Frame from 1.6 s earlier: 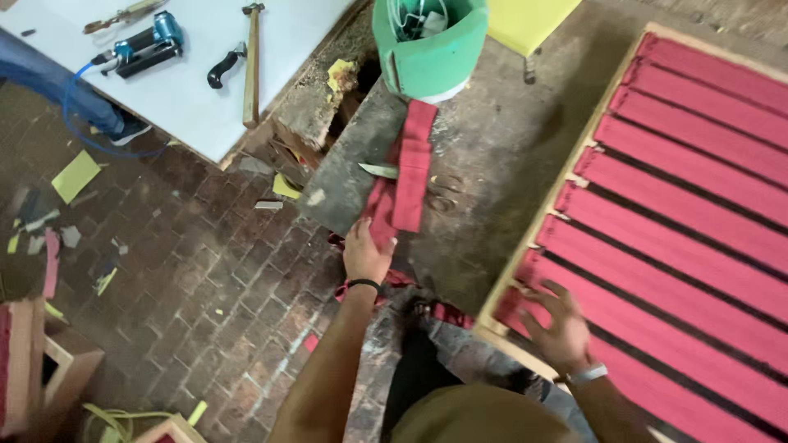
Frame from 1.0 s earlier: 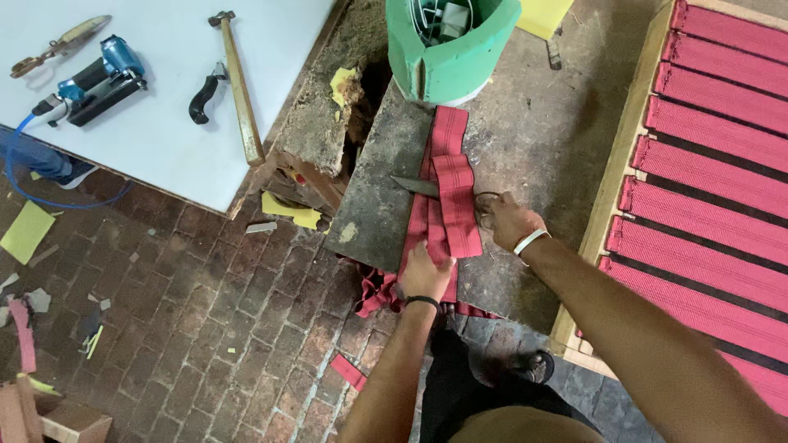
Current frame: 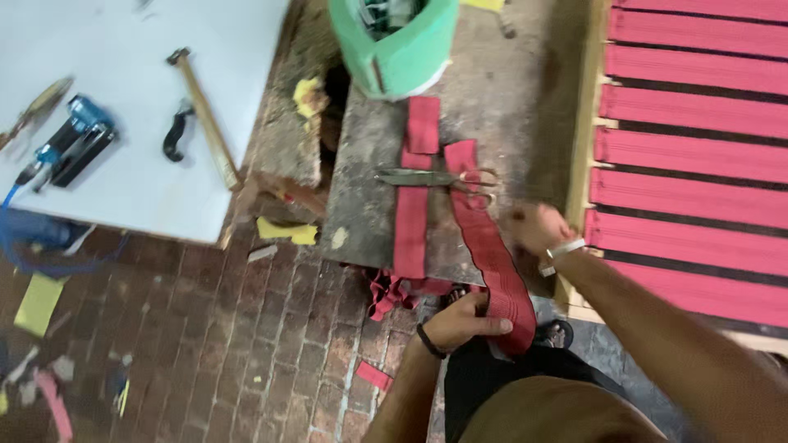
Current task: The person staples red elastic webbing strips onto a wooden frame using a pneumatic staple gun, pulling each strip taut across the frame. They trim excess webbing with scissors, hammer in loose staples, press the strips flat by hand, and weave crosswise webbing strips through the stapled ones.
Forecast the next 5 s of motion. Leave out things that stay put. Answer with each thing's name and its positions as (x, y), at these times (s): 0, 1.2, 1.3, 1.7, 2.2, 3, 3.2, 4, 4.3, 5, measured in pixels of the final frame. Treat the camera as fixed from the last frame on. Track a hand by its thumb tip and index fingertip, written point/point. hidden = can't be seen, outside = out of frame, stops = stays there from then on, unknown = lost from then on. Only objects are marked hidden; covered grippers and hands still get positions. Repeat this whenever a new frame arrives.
red elastic webbing strip: (499, 277) outside outside outside outside outside outside outside outside outside
left hand: (509, 328)/(514, 320) outside outside outside outside/(783, 309) outside/(781, 320) outside/(776, 326) outside outside outside/(786, 224)
right hand: (505, 218)/(509, 223) outside outside outside outside outside outside outside outside outside

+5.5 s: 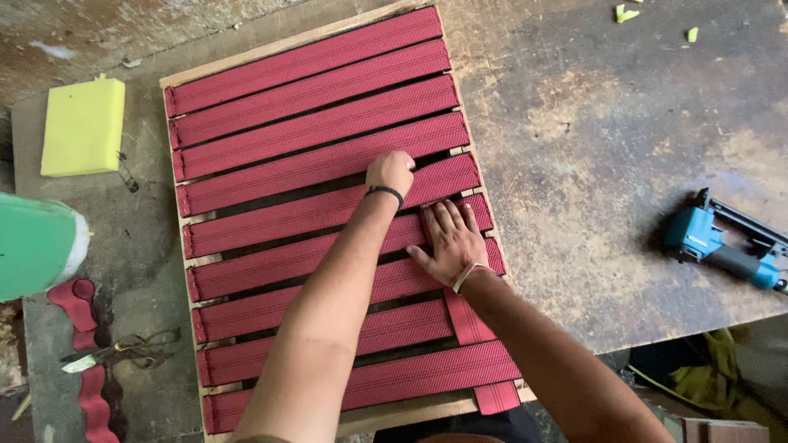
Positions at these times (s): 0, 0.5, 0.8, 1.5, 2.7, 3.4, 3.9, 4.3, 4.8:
red elastic webbing strip: (465, 314) (460, 302) (442, 236) (445, 230) (435, 177) (433, 164) (430, 160) (439, 185) (438, 205)
left hand: (415, 164)/(418, 160) (409, 169)/(413, 168) (405, 106)/(410, 101) (403, 94)/(404, 95) (399, 46)/(409, 47) (396, 38)/(394, 40) (392, 21)/(386, 15) (434, 135)/(416, 101) (433, 142)/(419, 109)
right hand: (406, 245)/(429, 201) (420, 223)/(423, 204) (393, 177)/(415, 130) (408, 144)/(420, 120) (374, 93)/(403, 57) (399, 70)/(406, 55) (408, 62)/(414, 47) (410, 63)/(417, 51) (674, 272)/(703, 247)

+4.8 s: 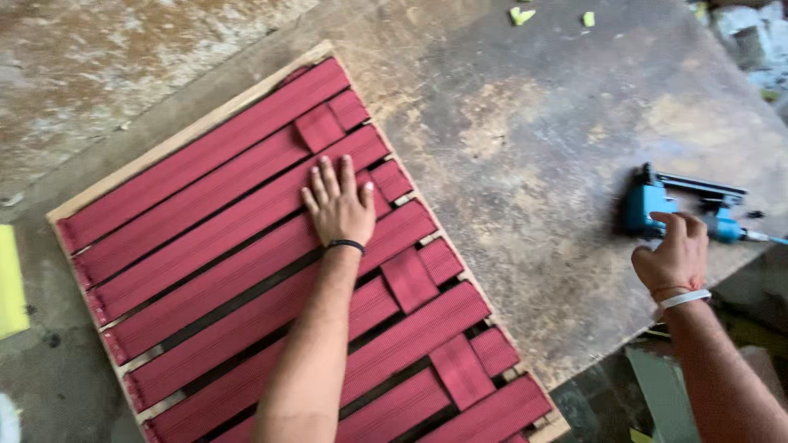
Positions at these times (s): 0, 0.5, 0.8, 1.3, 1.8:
red elastic webbing strip: (392, 252) (392, 252) (392, 252) (373, 205) (376, 207)
blue pneumatic staple gun: (680, 209) (586, 177) (482, 118) (471, 101) (470, 101)
left hand: (369, 185)/(344, 156) (366, 175)/(340, 148) (366, 171)/(333, 145) (293, 71)/(273, 84) (288, 80)/(271, 90)
right hand: (634, 243)/(651, 213) (539, 200)/(565, 178) (440, 158)/(459, 107) (438, 149)/(451, 93) (438, 152)/(452, 96)

